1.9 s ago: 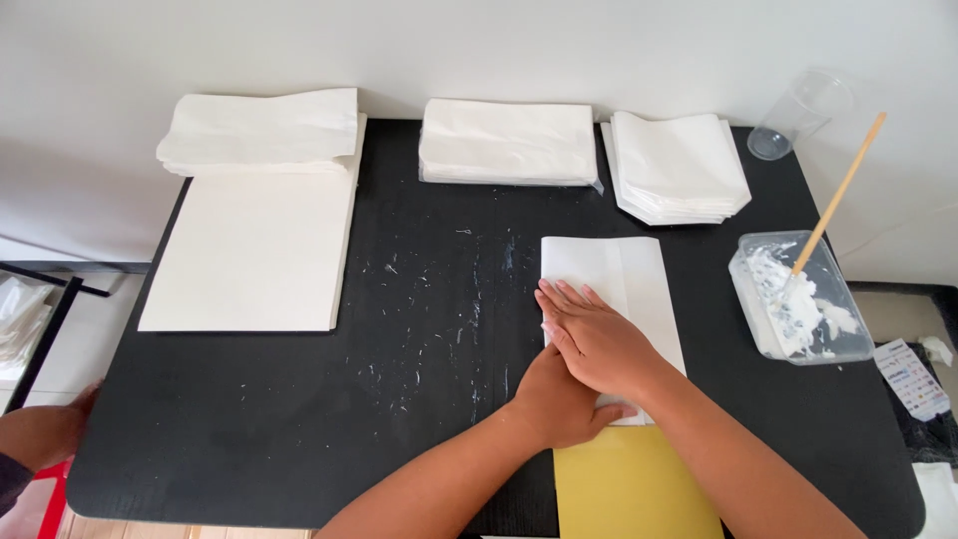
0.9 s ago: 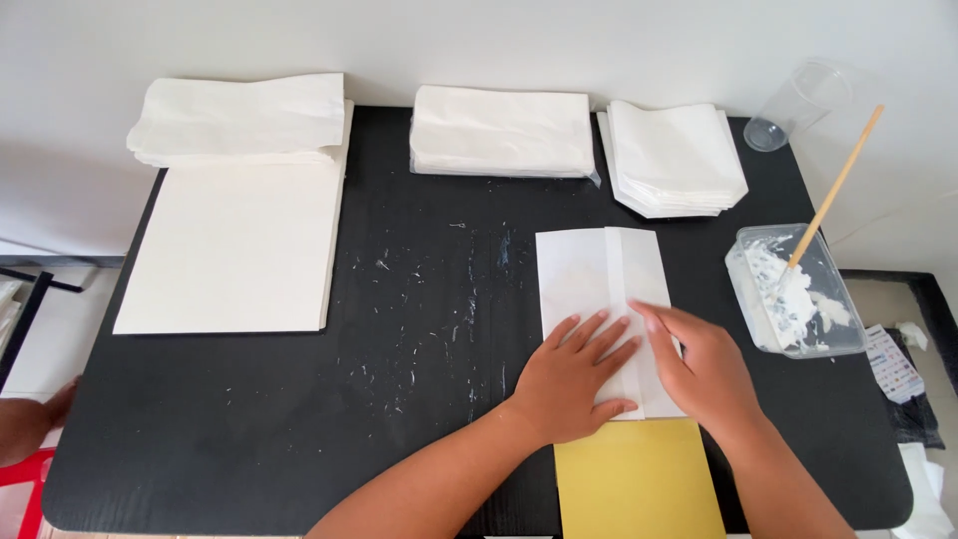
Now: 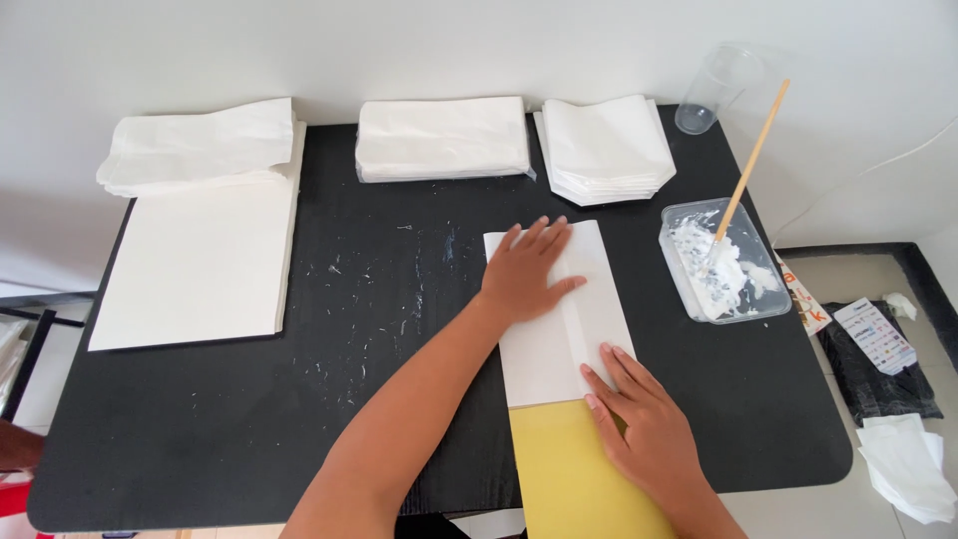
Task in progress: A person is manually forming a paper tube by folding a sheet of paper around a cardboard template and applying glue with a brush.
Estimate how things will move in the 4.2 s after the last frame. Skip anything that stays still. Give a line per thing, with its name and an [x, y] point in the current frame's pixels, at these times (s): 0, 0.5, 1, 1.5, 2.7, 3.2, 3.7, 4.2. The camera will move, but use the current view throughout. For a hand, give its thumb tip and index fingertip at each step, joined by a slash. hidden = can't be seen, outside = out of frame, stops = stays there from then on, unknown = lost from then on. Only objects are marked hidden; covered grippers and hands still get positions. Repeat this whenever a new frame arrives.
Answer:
white paper sheet with folded flaps: [558, 310] [560, 309] [561, 310] [561, 309] [558, 305] [555, 306] [535, 307] [527, 306]
left hand: [581, 277]/[568, 227] [590, 352]/[583, 286] [575, 305]/[580, 260] [572, 330]/[569, 271] [493, 310]/[495, 278] [499, 314]/[496, 273] [436, 297]/[467, 256] [459, 310]/[481, 292]
right hand: [590, 401]/[583, 367] [594, 399]/[583, 367] [596, 400]/[582, 366] [599, 397]/[584, 366] [586, 384]/[579, 353] [594, 353]/[597, 300] [559, 402]/[555, 350] [576, 398]/[575, 350]

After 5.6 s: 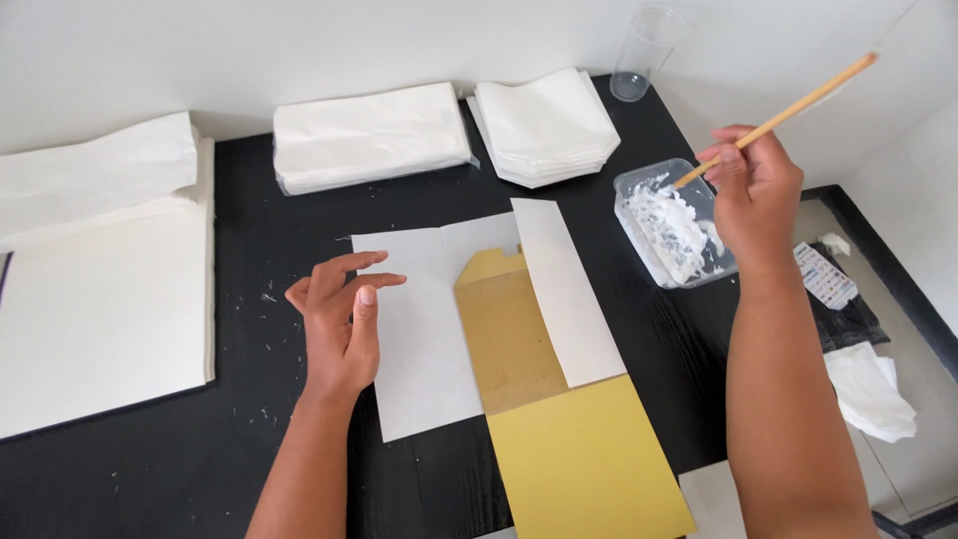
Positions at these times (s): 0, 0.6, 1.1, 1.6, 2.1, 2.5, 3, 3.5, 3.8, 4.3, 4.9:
long wooden glue brush: [763, 129] [780, 139] [784, 144] [781, 139] [796, 138] [810, 143] [794, 142] [795, 150] [790, 142] [795, 147] [777, 143]
left hand: [368, 287]/[407, 283] [372, 286]/[408, 285] [368, 293]/[409, 289] [374, 294]/[415, 291] [377, 294]/[416, 291] [379, 297]/[418, 293] [381, 299]/[419, 297] [389, 296]/[424, 297] stops
right hand: [730, 142]/[713, 137] [748, 148]/[727, 148] [751, 148]/[734, 150] [747, 143]/[739, 138] [752, 138]/[753, 148] [774, 137]/[771, 148] [764, 137]/[762, 143] [790, 135]/[780, 139] [752, 142]/[748, 144] [767, 146]/[754, 142] [744, 151]/[728, 149]

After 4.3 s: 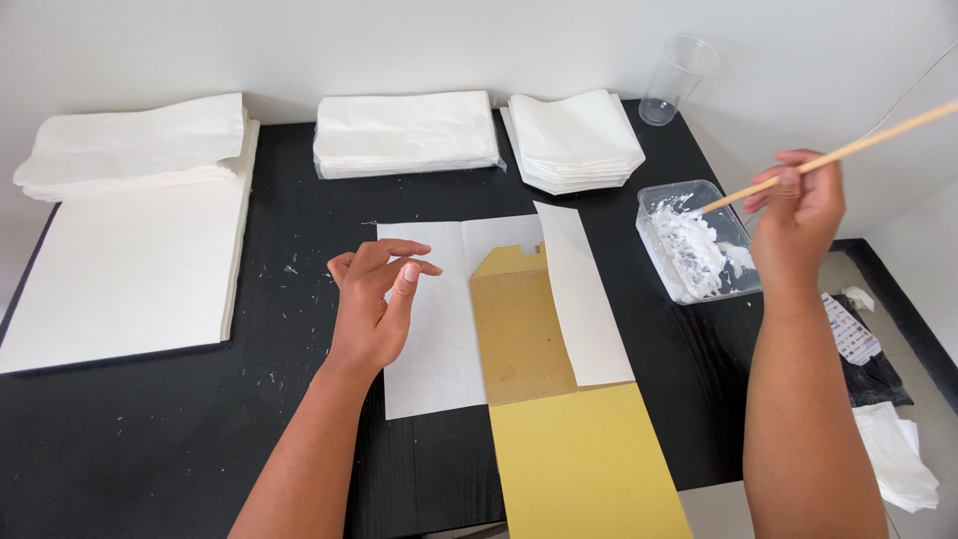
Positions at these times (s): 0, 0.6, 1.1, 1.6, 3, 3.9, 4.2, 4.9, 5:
long wooden glue brush: [822, 160] [804, 156] [816, 156] [828, 172] [543, 220] [390, 254] [389, 256] [398, 235] [395, 245]
left hand: [413, 265]/[445, 277] [414, 266]/[444, 278] [415, 266]/[445, 278] [446, 285]/[466, 288] [552, 373]/[513, 311] [560, 375]/[503, 312] stops
right hand: [794, 164]/[781, 161] [770, 169]/[754, 166] [780, 166]/[768, 163] [840, 161]/[824, 154] [581, 181]/[564, 159] [376, 274]/[366, 274] [374, 277]/[365, 276] [380, 265]/[372, 261] [380, 268]/[371, 264]

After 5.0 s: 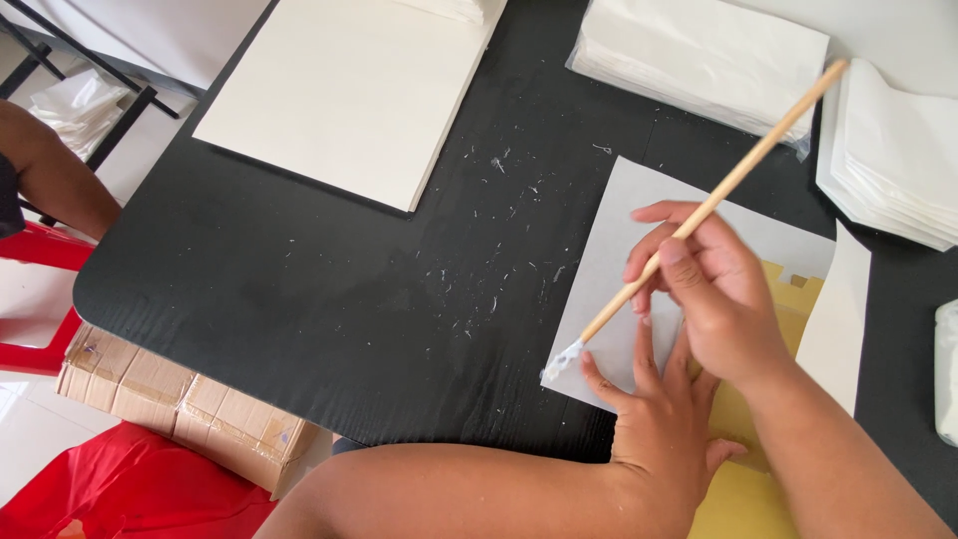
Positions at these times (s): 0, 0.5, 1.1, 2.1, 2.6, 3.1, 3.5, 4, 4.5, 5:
long wooden glue brush: [696, 219] [696, 217] [725, 201] [758, 206] [748, 205] [780, 204] [777, 200] [788, 192] [787, 198] [796, 202]
right hand: [666, 241]/[636, 222] [667, 243]/[638, 227] [670, 227]/[669, 215] [682, 247]/[679, 230] [676, 247]/[670, 231] [706, 230]/[700, 217] [707, 228]/[698, 210] [723, 214]/[717, 162] [723, 220]/[710, 194] [726, 218]/[724, 195]

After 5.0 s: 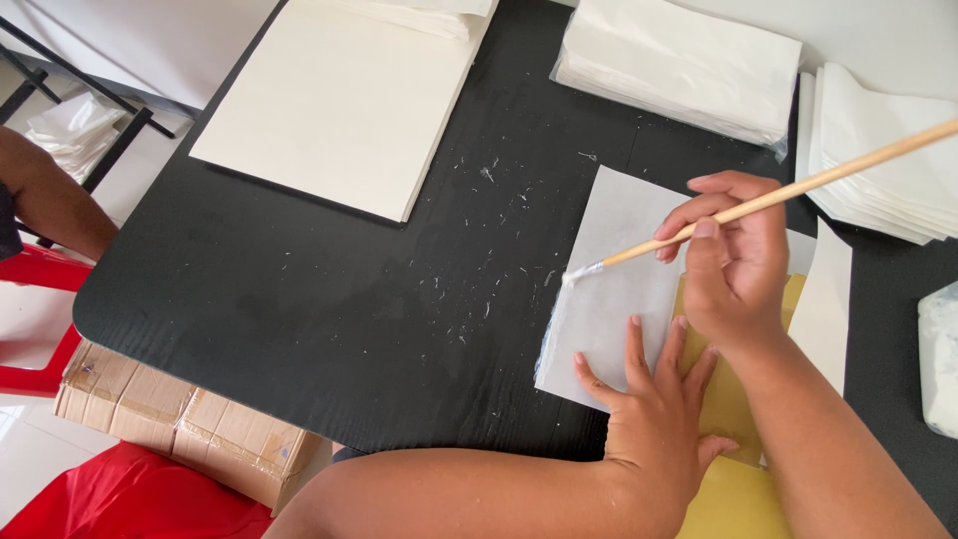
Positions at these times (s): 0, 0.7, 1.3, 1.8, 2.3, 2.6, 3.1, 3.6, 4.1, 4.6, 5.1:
long wooden glue brush: [766, 201] [724, 175] [775, 171] [774, 168] [776, 177] [775, 187] [679, 228] [711, 208] [775, 190] [788, 187] [754, 140]
right hand: [702, 218]/[699, 196] [682, 189]/[685, 178] [713, 184]/[719, 180] [705, 189]/[711, 182] [715, 190]/[724, 184] [730, 193]/[733, 183] [631, 272]/[625, 255] [656, 243]/[655, 225] [698, 211]/[703, 193] [740, 184]/[750, 174] [719, 138]/[726, 149]

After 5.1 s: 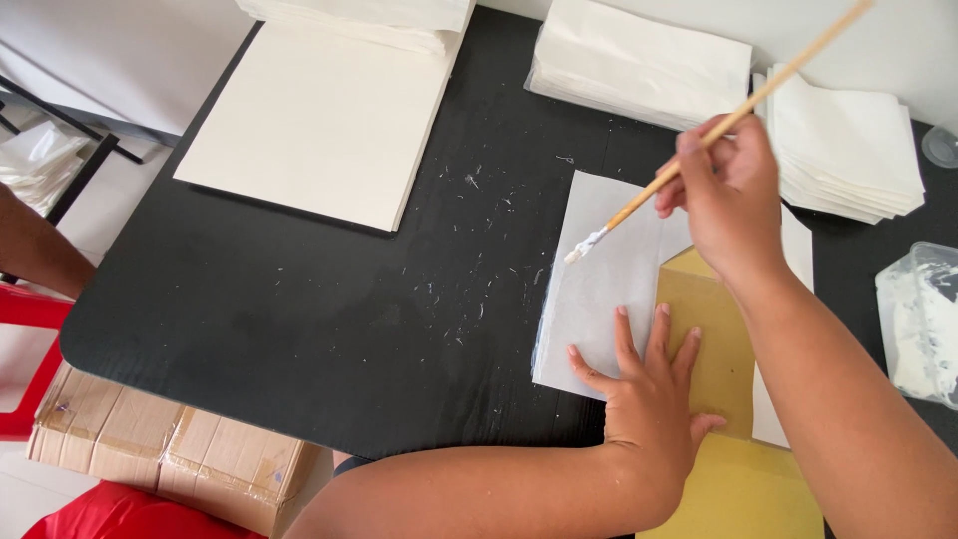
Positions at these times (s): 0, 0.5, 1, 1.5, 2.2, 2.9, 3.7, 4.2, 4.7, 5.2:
long wooden glue brush: [717, 132] [629, 146] [669, 104] [682, 115] [723, 102] [676, 126] [705, 107] [782, 89] outside outside
right hand: [686, 132]/[693, 141] [614, 132]/[620, 147] [654, 96]/[661, 104] [649, 124]/[663, 128] [679, 112]/[691, 120] [645, 135]/[657, 140] [666, 116]/[675, 123] [726, 97]/[730, 102] outside outside

